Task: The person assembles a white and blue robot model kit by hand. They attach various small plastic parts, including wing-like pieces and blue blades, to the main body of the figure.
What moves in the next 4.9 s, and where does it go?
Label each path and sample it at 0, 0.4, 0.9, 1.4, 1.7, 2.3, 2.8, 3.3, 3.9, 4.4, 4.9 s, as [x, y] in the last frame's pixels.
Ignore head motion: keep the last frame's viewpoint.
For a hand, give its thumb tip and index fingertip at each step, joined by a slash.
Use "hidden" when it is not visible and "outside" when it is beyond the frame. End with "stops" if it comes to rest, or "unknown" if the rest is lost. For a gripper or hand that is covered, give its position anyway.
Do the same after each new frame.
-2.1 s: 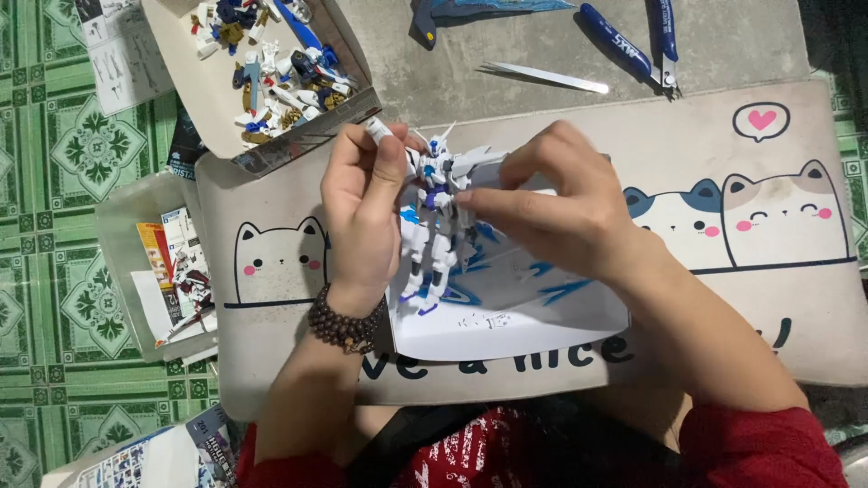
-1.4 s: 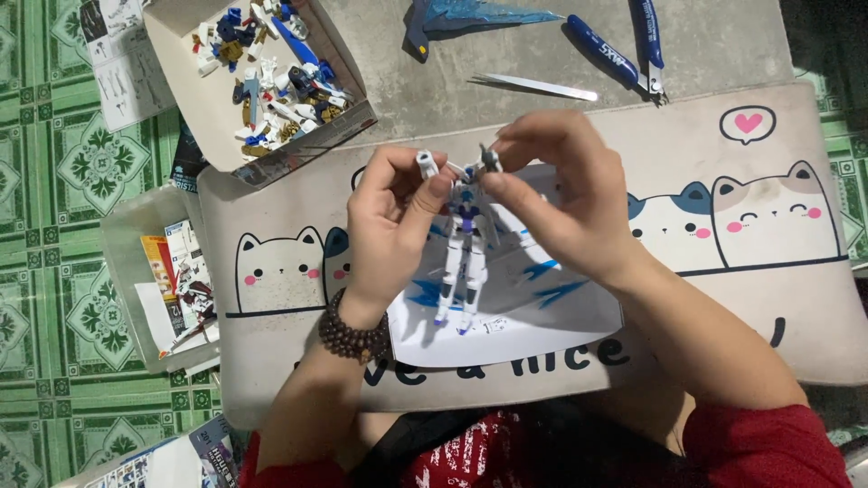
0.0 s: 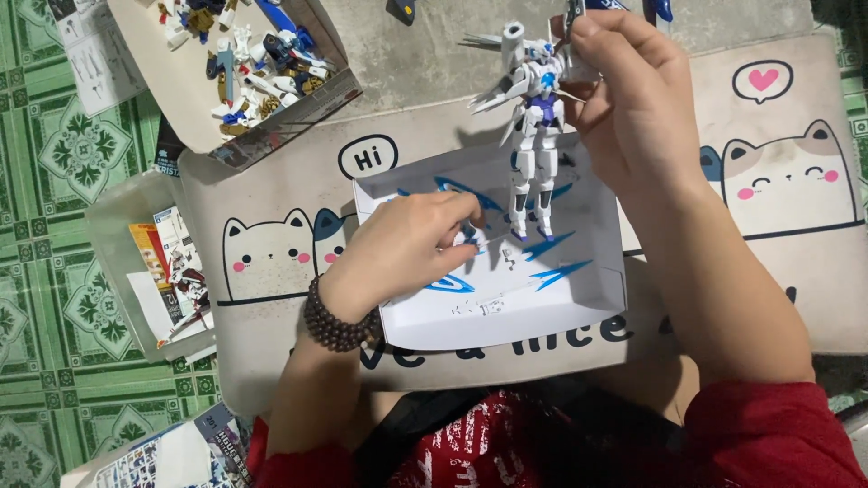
white and blue robot model figure: [538, 119] [529, 114] [557, 68] [559, 54] [557, 56] [556, 44] [485, 178] [476, 176] [480, 177] [473, 189] [471, 198]
small white armor piece: hidden hidden hidden hidden hidden [522, 268] [369, 116] [398, 117] [399, 108] [429, 120] [432, 122]
left hand: [462, 249]/[471, 223] [490, 267]/[509, 253] [486, 222]/[490, 211] [470, 210]/[493, 191] [473, 297]/[494, 292] [505, 278]/[509, 261] [374, 134]/[353, 99] [406, 137]/[393, 108] [404, 132]/[402, 91] [450, 147]/[420, 129] [447, 147]/[424, 125]
right hand: [589, 33]/[572, 29] [588, 31]/[575, 26] [639, 10]/outside [637, 8]/[608, 4] [637, 8]/[605, 2] outside [502, 108]/[470, 87] [496, 135]/[463, 79] [488, 146]/[459, 76] [464, 166]/[442, 88] [462, 188]/[433, 96]

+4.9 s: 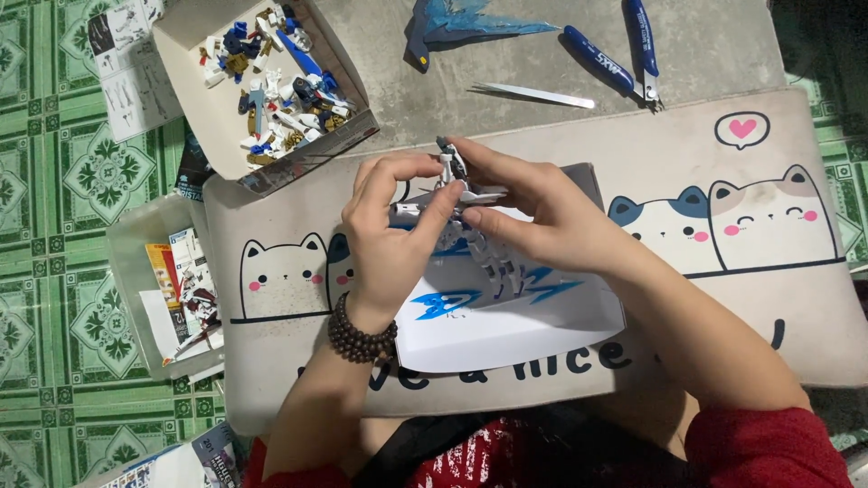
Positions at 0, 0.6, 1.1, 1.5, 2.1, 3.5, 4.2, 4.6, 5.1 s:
white and blue robot model figure: [477, 233] [482, 242] [484, 245] [483, 248] [482, 252] [462, 205] [474, 218] [465, 227] [464, 239]
small white armor piece: [446, 167] [447, 172] [450, 183] [454, 199] hidden hidden hidden hidden hidden
left hand: [458, 188]/[440, 169] [451, 187]/[436, 179] [460, 202]/[449, 163] [469, 214]/[457, 196] [468, 210]/[467, 198] [418, 161]/[431, 152] [447, 190]/[447, 171] [446, 199]/[444, 181] [438, 195]/[438, 176]
right hand: [470, 224]/[448, 146] [466, 222]/[441, 150] [470, 215]/[453, 172] [476, 215]/[455, 176] [478, 217]/[459, 170] outside outside outside outside

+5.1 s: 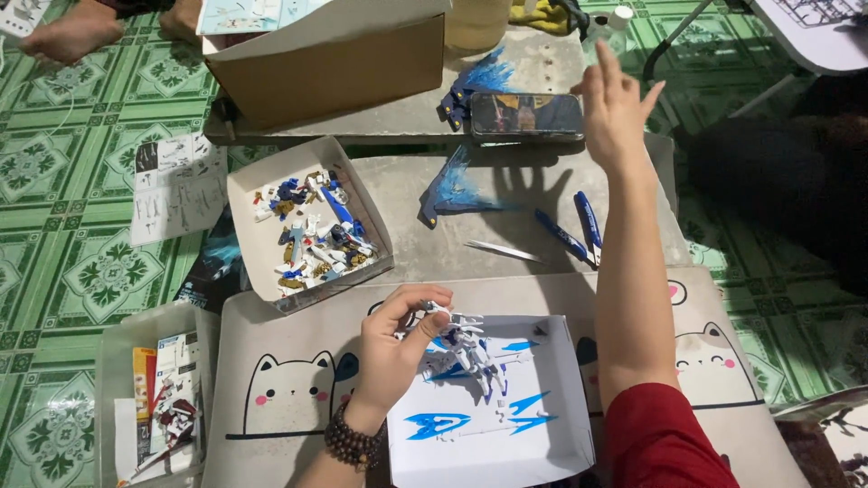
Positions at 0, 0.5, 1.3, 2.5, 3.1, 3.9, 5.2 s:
white and blue robot model figure: [467, 351] [458, 344] [470, 333] [483, 348] [490, 322] [446, 309] [481, 293]
shallow white tray with blue blade parts: [486, 403] [486, 403] [486, 403] [461, 353] [484, 381] stops
left hand: [450, 317]/[450, 305] [441, 314]/[443, 306] [434, 314]/[444, 301] [487, 316]/[487, 295] [478, 290]/[485, 275] [402, 317]/[403, 242] [483, 413]/[498, 350]
right hand: [588, 71]/[601, 40] [630, 64]/[612, 28] [609, 308]/[560, 269] [530, 331]/[515, 286] [466, 345]/[462, 323] [448, 341]/[444, 324] [460, 323]/[453, 283]

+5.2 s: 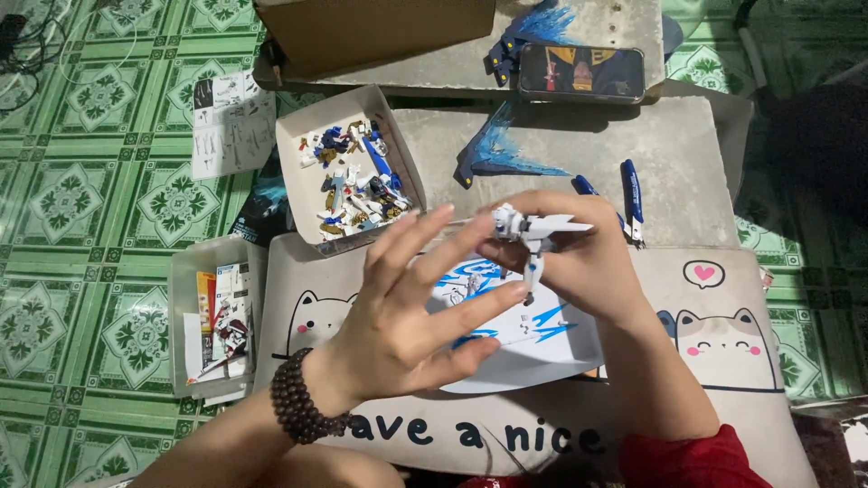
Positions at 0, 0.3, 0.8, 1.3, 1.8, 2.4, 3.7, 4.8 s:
white and blue robot model figure: [513, 236] [504, 229] [496, 237] [474, 249] [473, 251] [467, 251] [465, 248] [566, 210]
left hand: [501, 342]/[522, 288] [458, 300]/[457, 233] [464, 290]/[478, 265] [448, 270]/[448, 246] [442, 263]/[441, 257] [433, 263]/[436, 249] [426, 244]/[435, 234] [480, 319]/[492, 300]
right hand: [489, 262]/[487, 224] [487, 245]/[476, 206] [504, 246]/[484, 235] [469, 260]/[440, 205] [485, 252]/[477, 270] [509, 245]/[479, 251] [506, 236]/[481, 254] [601, 184]/[588, 160]

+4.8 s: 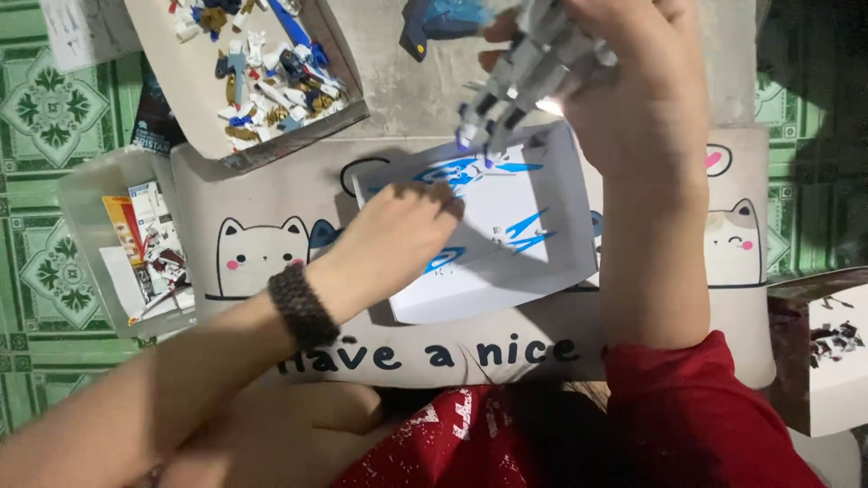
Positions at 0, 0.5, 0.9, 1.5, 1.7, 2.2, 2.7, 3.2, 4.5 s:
white and blue robot model figure: [532, 61] [581, 30] [593, 17] [600, 43] [579, 45] [514, 93] [551, 37] [519, 47] [511, 53]
left hand: [435, 223]/[448, 199] [523, 136]/[526, 147] [516, 137]/[517, 144] [474, 187]/[484, 175] [418, 132]/[438, 108] [404, 96]/[423, 80] [386, 145]/[405, 140] [397, 189]/[396, 187] [399, 123]/[412, 98]
right hand: [585, 8]/outside [584, 2]/outside outside [594, 21]/outside [539, 37]/outside [461, 51]/[484, 43] [538, 2]/outside [491, 42]/[458, 3] [473, 68]/outside

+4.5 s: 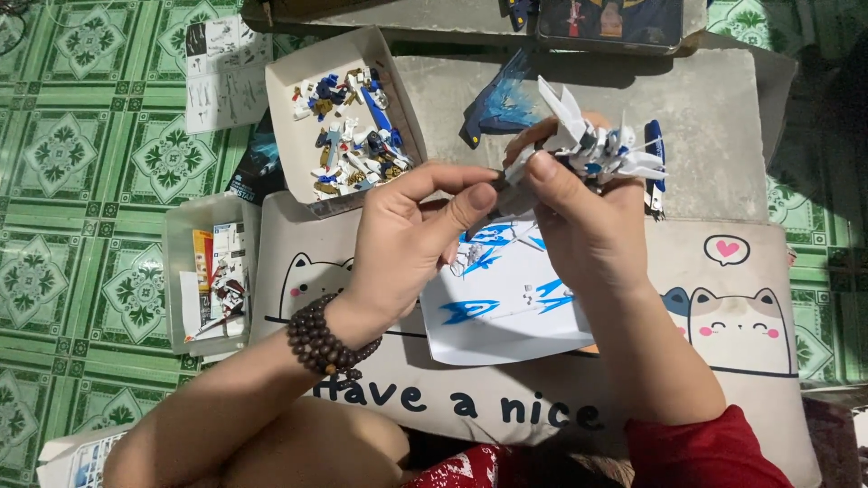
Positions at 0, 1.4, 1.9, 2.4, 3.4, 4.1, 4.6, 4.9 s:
white and blue robot model figure: [570, 165] [542, 167] [534, 173] [528, 180] [529, 194] [496, 206] [509, 222] [480, 179]
small dark gray robot hand piece: [498, 180] [487, 174] [476, 176] [471, 183] [472, 192] hidden hidden hidden
left hand: [484, 202]/[492, 185] [479, 196]/[486, 171] [473, 193]/[466, 185] [470, 188]/[466, 191] [476, 192]/[467, 203] [458, 205]/[458, 191] [478, 222]/[478, 223] [440, 177]/[456, 188]
right hand: [542, 172]/[549, 129] [539, 148]/[521, 129] [524, 153]/[505, 142] [507, 169]/[495, 152] [513, 178]/[499, 156] [517, 189]/[491, 193] [531, 218]/[489, 202] [507, 204]/[478, 174]

